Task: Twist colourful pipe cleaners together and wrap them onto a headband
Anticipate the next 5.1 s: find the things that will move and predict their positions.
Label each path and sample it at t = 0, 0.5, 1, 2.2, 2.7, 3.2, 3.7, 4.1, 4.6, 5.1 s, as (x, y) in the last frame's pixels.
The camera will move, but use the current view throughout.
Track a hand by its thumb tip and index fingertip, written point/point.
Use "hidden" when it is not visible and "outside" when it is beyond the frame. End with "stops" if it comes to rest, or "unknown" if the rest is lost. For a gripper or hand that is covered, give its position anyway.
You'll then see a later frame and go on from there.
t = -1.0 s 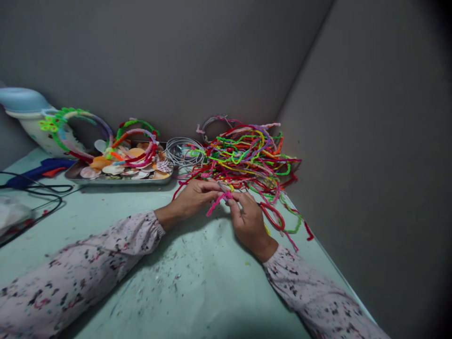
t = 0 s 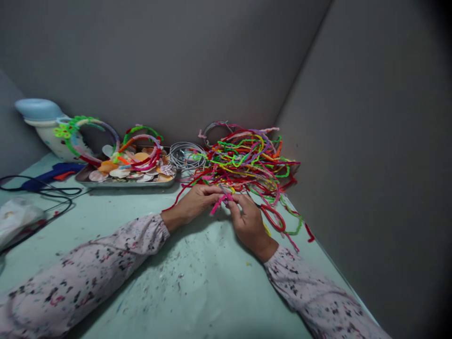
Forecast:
partly wrapped headband: (227, 191) (221, 197) (204, 200) (206, 202) (205, 204) (204, 203) (205, 205) (206, 202) (217, 202) (220, 202)
pink pipe cleaner: (220, 201) (217, 204) (204, 210) (204, 215) (206, 219) (203, 219) (209, 220) (216, 218) (220, 213) (221, 211)
left hand: (225, 196)/(228, 199) (221, 200)/(223, 202) (213, 210)/(215, 209) (210, 211)/(212, 210) (211, 212)/(211, 212) (209, 212)/(210, 213) (210, 213)/(211, 213) (213, 212)/(214, 213) (212, 211)/(211, 212) (211, 210)/(208, 215)
right hand: (232, 203)/(226, 201) (225, 205)/(219, 202) (216, 213)/(210, 209) (217, 218)/(210, 215) (217, 220)/(211, 218) (217, 219)/(210, 218) (217, 220)/(211, 218) (217, 219)/(210, 217) (216, 219)/(211, 215) (214, 221)/(207, 214)

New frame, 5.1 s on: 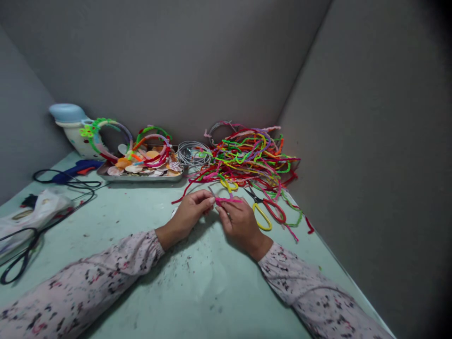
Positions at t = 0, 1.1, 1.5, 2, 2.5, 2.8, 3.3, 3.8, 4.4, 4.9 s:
partly wrapped headband: (225, 193) (224, 194) (221, 197) (219, 197) stops
pink pipe cleaner: (225, 201) (223, 199) (221, 197) (220, 195) (219, 195) (218, 196) (217, 195) (215, 196) (218, 196) (220, 197)
left hand: (217, 199)/(214, 205) (215, 199)/(210, 206) (215, 197)/(211, 204) (213, 198)/(208, 205) (212, 199)/(208, 206) (214, 197)/(208, 206) (211, 199)/(208, 205) (208, 201)/(204, 207) (209, 202)/(214, 194) (212, 203)/(220, 197)

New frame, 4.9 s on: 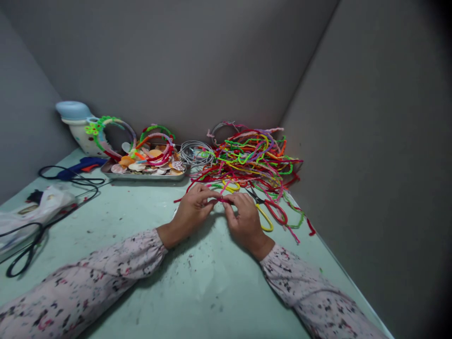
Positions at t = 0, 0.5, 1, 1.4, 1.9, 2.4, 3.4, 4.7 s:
pink pipe cleaner: (222, 196) (222, 196) (222, 199) (223, 198) (221, 199) (220, 200) (215, 205) (215, 204)
left hand: (215, 201)/(223, 196) (217, 200)/(221, 195) (216, 199)/(220, 196) (215, 198)/(221, 195) (214, 198)/(217, 200) (213, 200)/(215, 202) (214, 201)/(216, 206) (216, 198)/(213, 207)

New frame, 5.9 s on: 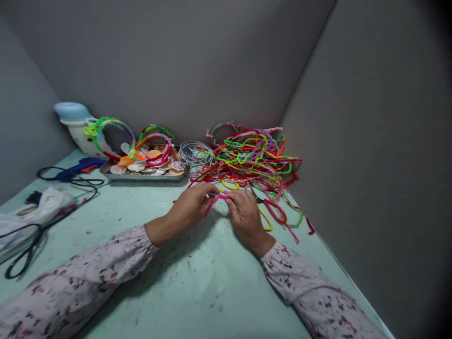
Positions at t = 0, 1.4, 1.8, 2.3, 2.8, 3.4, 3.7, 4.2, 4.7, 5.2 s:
left hand: (212, 198)/(220, 195) (219, 200)/(216, 200) (221, 199)/(219, 198) (218, 200)/(215, 202) (218, 197)/(214, 199) (216, 196)/(215, 201) (216, 197)/(213, 205) (215, 195)/(214, 198) (212, 197)/(215, 189) (214, 197)/(218, 192)

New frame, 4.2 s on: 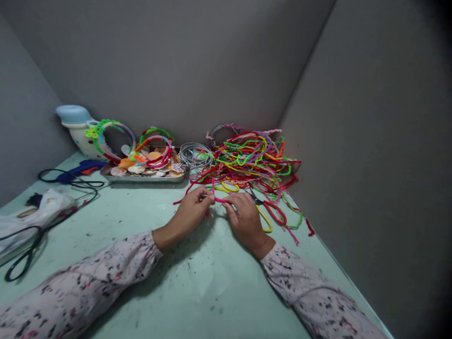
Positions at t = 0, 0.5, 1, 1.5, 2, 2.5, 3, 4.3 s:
left hand: (215, 196)/(214, 200) (212, 199)/(215, 191) (214, 198)/(218, 194) (214, 198)/(217, 196) (213, 199)/(217, 198) (215, 199)/(216, 198) (215, 197)/(218, 198) (215, 201)/(210, 210)

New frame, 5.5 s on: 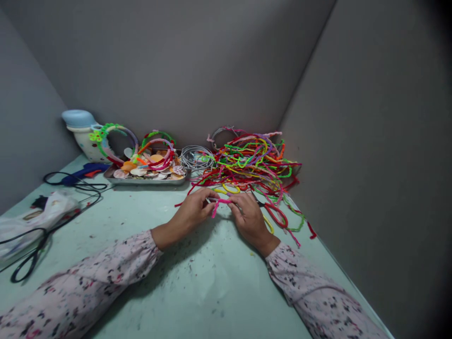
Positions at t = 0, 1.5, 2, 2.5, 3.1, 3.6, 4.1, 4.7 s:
left hand: (214, 204)/(219, 199) (217, 203)/(214, 207) (216, 201)/(215, 206) (212, 201)/(209, 210) (213, 203)/(219, 197) (216, 202)/(219, 199) (217, 202)/(219, 201) (216, 202)/(215, 202)
right hand: (231, 204)/(226, 202) (227, 208)/(224, 206) (226, 208)/(223, 206) (224, 210)/(221, 210) (229, 206)/(226, 205) stops

